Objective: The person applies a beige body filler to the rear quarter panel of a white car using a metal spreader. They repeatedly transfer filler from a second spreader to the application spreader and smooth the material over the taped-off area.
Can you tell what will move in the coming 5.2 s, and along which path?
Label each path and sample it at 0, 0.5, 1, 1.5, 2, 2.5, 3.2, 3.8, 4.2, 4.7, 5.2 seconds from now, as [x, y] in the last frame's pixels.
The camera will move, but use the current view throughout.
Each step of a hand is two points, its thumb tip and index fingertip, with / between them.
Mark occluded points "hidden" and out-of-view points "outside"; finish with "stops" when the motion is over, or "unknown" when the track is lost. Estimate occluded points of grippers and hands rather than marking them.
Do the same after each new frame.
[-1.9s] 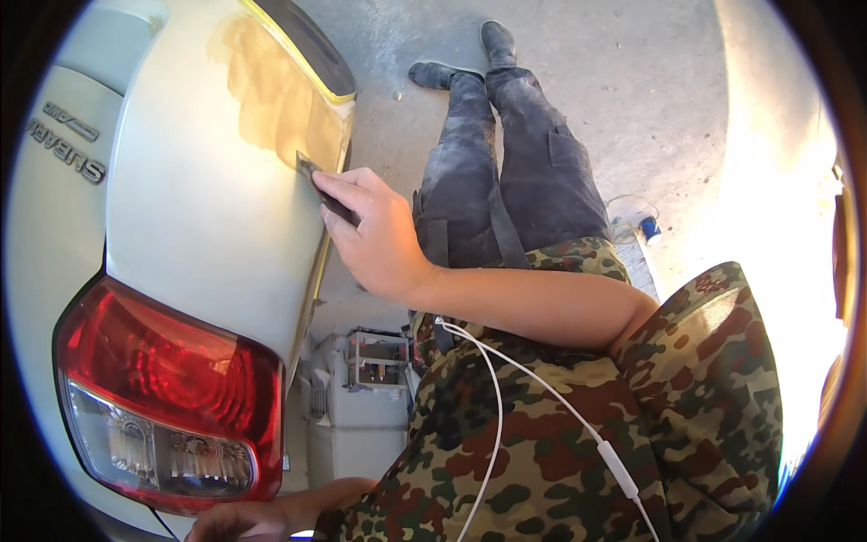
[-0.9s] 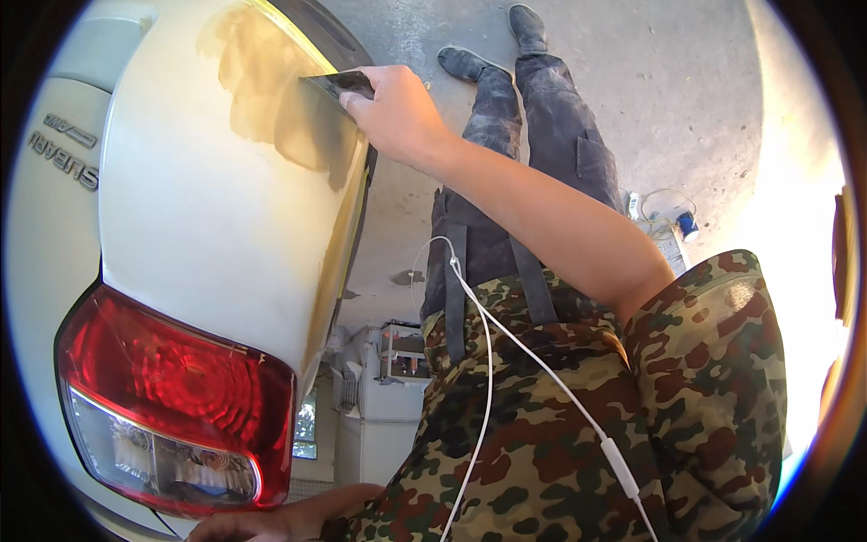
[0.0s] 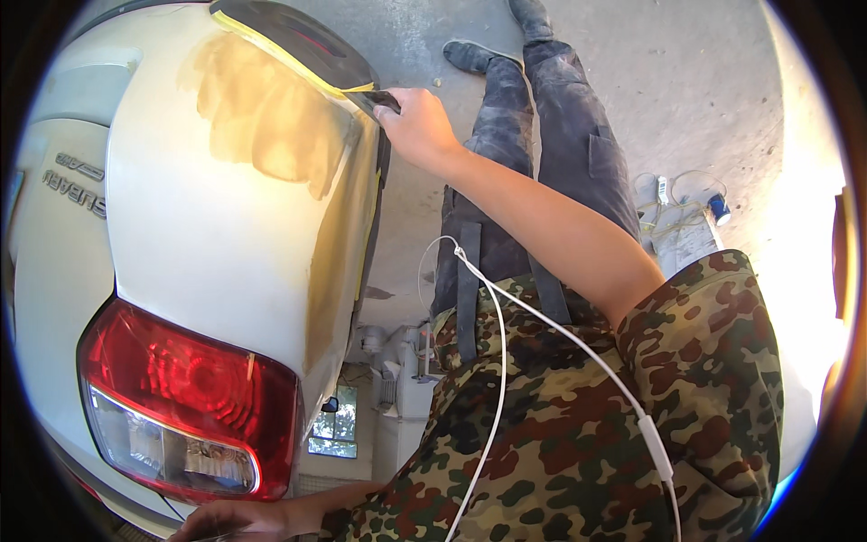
dark metal spreader: [368, 102] [355, 135] [326, 229] [335, 192] [348, 138] [368, 128] [328, 219] [385, 147] [384, 141] [353, 156] [346, 147]
right hand: [380, 110]/[376, 103] [367, 142]/[358, 130] [354, 233]/[331, 207] [359, 208]/[341, 176] [369, 147]/[351, 136] [382, 143]/[366, 130] [362, 217]/[342, 197] [385, 161]/[373, 146] [390, 152]/[377, 137] [371, 161]/[357, 142] [371, 153]/[354, 142]

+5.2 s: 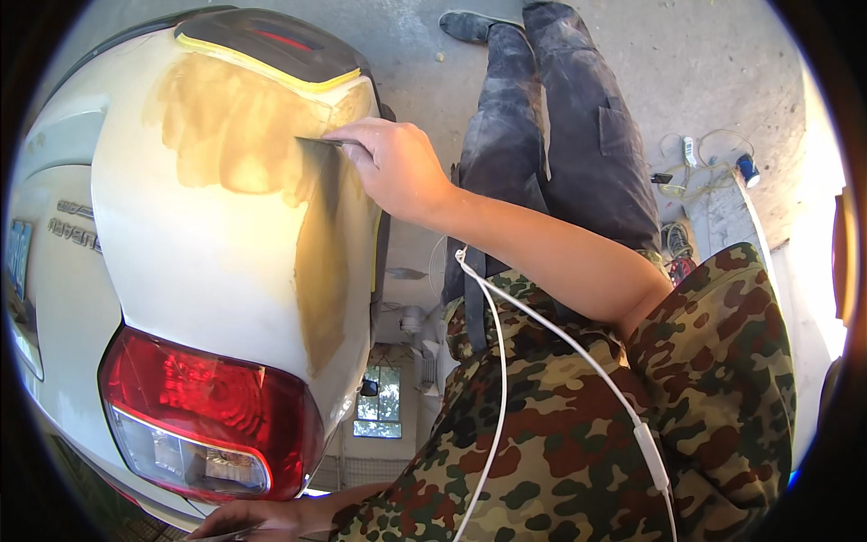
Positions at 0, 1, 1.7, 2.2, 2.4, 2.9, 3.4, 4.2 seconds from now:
dark metal spreader: [329, 142] [307, 83] [298, 118] [282, 81] [282, 83] [310, 101] [296, 76] [289, 81]
left hand: outside/[195, 541] outside/[188, 539] [215, 541]/[185, 532] [214, 534]/[184, 527] [212, 532]/[183, 526] [211, 528]/[181, 519] [208, 519]/[176, 512] [205, 509]/[174, 501]
right hand: [356, 144]/[338, 135] [318, 87]/[312, 86] [307, 127]/[296, 116] [297, 83]/[294, 89] [295, 85]/[287, 86] [324, 103]/[312, 98] [312, 82]/[314, 88] [297, 84]/[292, 82]

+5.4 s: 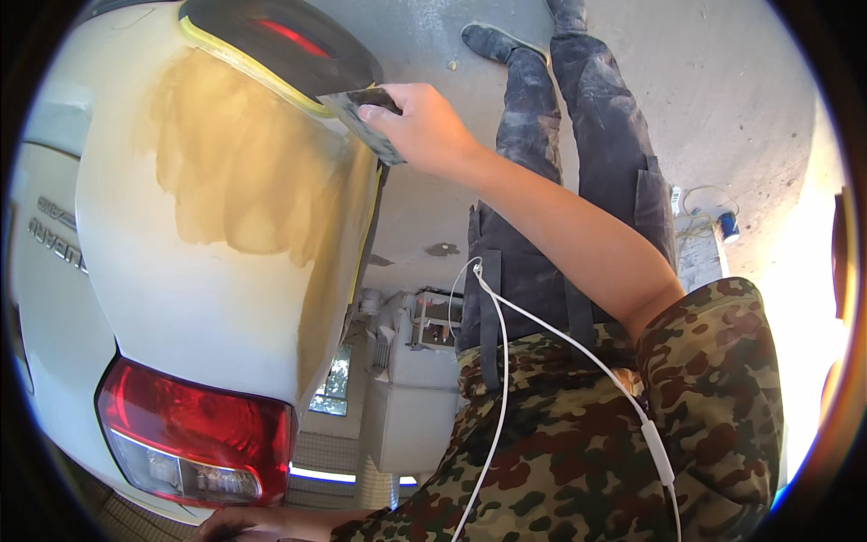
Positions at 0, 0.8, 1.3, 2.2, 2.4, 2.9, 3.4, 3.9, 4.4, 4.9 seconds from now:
dark metal spreader: [362, 118] [622, 290] [671, 243] [326, 121] [298, 116] [346, 111] [296, 109] [276, 191] [286, 81] [312, 85]
metal spreader with beige filler: hidden [252, 386] [332, 357] [194, 386] [198, 392] [203, 403] [211, 401] [212, 397] [211, 393] [209, 390]
left hand: outside/[195, 539] [260, 404]/[239, 392] [342, 367]/[321, 354] [213, 392]/[211, 382] [206, 397]/[193, 392] [211, 407]/[196, 400] [214, 407]/[200, 396] [216, 403]/[199, 397] stops
right hand: [366, 114]/[359, 112] [686, 298]/[658, 258] [728, 254]/[704, 220] [325, 134]/[328, 103] [294, 143]/[300, 111] [331, 89]/[343, 89] [297, 122]/[302, 101] [287, 196]/[278, 180] [286, 94]/[294, 80] [306, 89]/[317, 80]

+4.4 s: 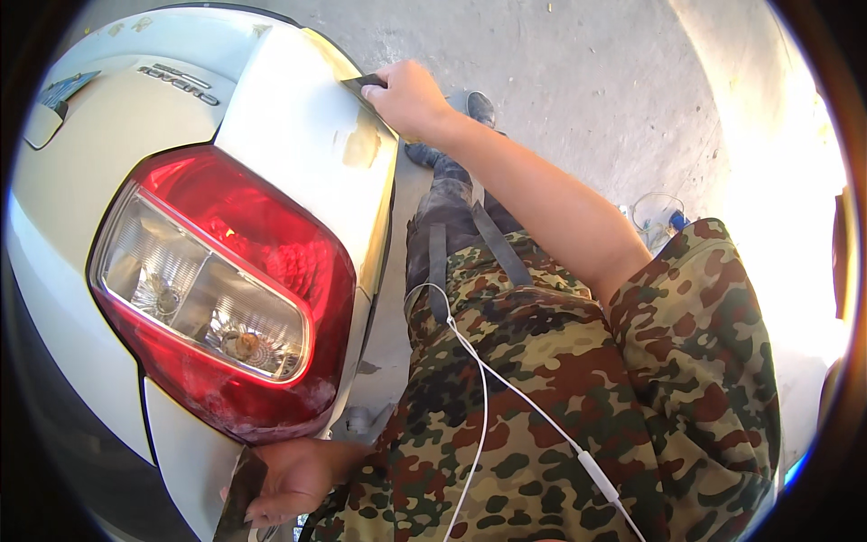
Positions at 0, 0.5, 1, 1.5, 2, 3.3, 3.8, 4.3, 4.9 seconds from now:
dark metal spreader: [362, 88] [383, 96] [354, 103] [332, 169] [339, 164] [343, 172] [368, 104] [361, 135] [376, 139]
metal spreader with beige filler: [241, 496] [236, 492] [247, 483] [245, 475] [240, 475] [237, 484] [230, 480] [237, 478] [241, 482]
left hand: [248, 515]/[225, 512] [242, 505]/[219, 502] [245, 497]/[225, 502] [244, 489]/[239, 490] [264, 496]/[230, 502] [251, 505]/[224, 516] [242, 502]/[212, 515] [248, 506]/[207, 515] [248, 520]/[214, 524]
right hand: [364, 96]/[363, 93] [382, 95]/[383, 97] [359, 111]/[354, 104] [353, 169]/[342, 160] [362, 177]/[341, 157] [365, 169]/[350, 159] [377, 105]/[372, 103] [371, 145]/[361, 131] [381, 149]/[373, 134]

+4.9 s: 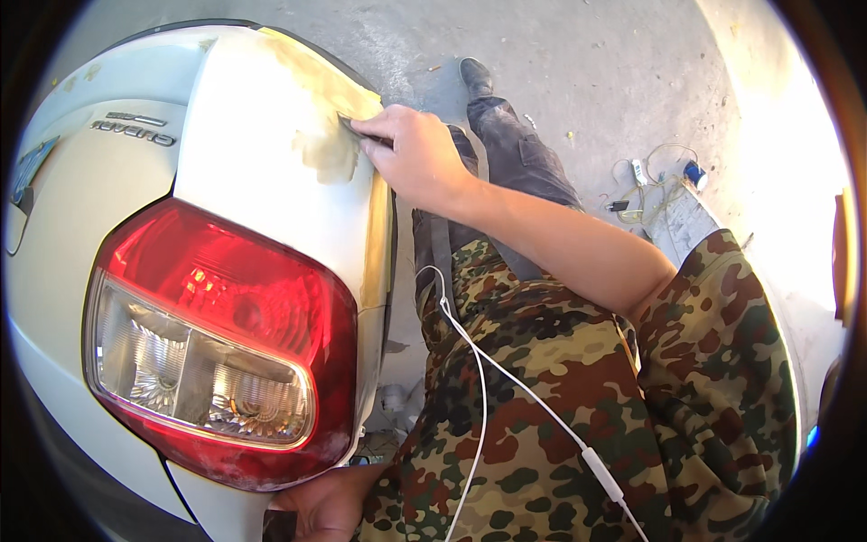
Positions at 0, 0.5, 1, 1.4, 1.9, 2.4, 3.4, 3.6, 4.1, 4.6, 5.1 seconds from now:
dark metal spreader: [363, 131] [362, 99] [358, 129] [345, 216] [346, 120] [357, 188] [331, 161] [352, 193] [374, 176] [365, 117] [366, 230]
metal spreader with beige filler: [279, 526] [270, 524] [283, 525] [287, 533] [281, 534] [272, 535] [263, 536] [263, 538] outside outside outside
right hand: [370, 142]/[358, 126] [374, 103]/[363, 100] [372, 140]/[358, 127] [368, 233]/[343, 207] [377, 130]/[360, 120] [389, 201]/[367, 190] [364, 174]/[346, 160] [377, 189]/[357, 176] [380, 199]/[365, 179] [385, 121]/[370, 115] [396, 225]/[379, 209]

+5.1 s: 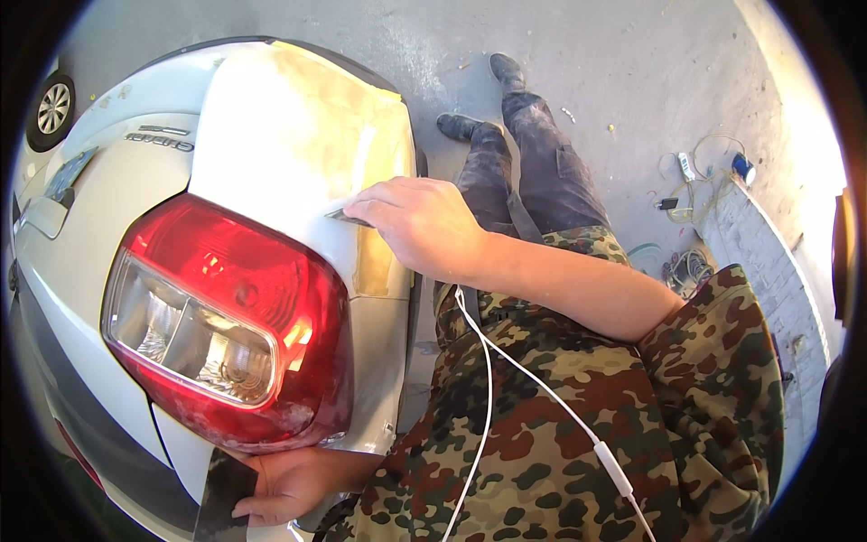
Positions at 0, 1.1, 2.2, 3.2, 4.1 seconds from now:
dark metal spreader: [349, 217] [667, 130] [638, 135] [615, 152] [649, 135]
metal spreader with beige filler: [225, 497] [476, 81] [546, 118] [509, 110] [528, 151]
left hand: [235, 509]/[212, 513] [492, 117]/[499, 115] [543, 141]/[552, 148] [506, 128]/[520, 138] [521, 164]/[527, 152]
right hand: [378, 212]/[362, 198] [646, 151]/[649, 120] [635, 105]/[624, 91] [620, 145]/[605, 118] [667, 110]/[645, 92]

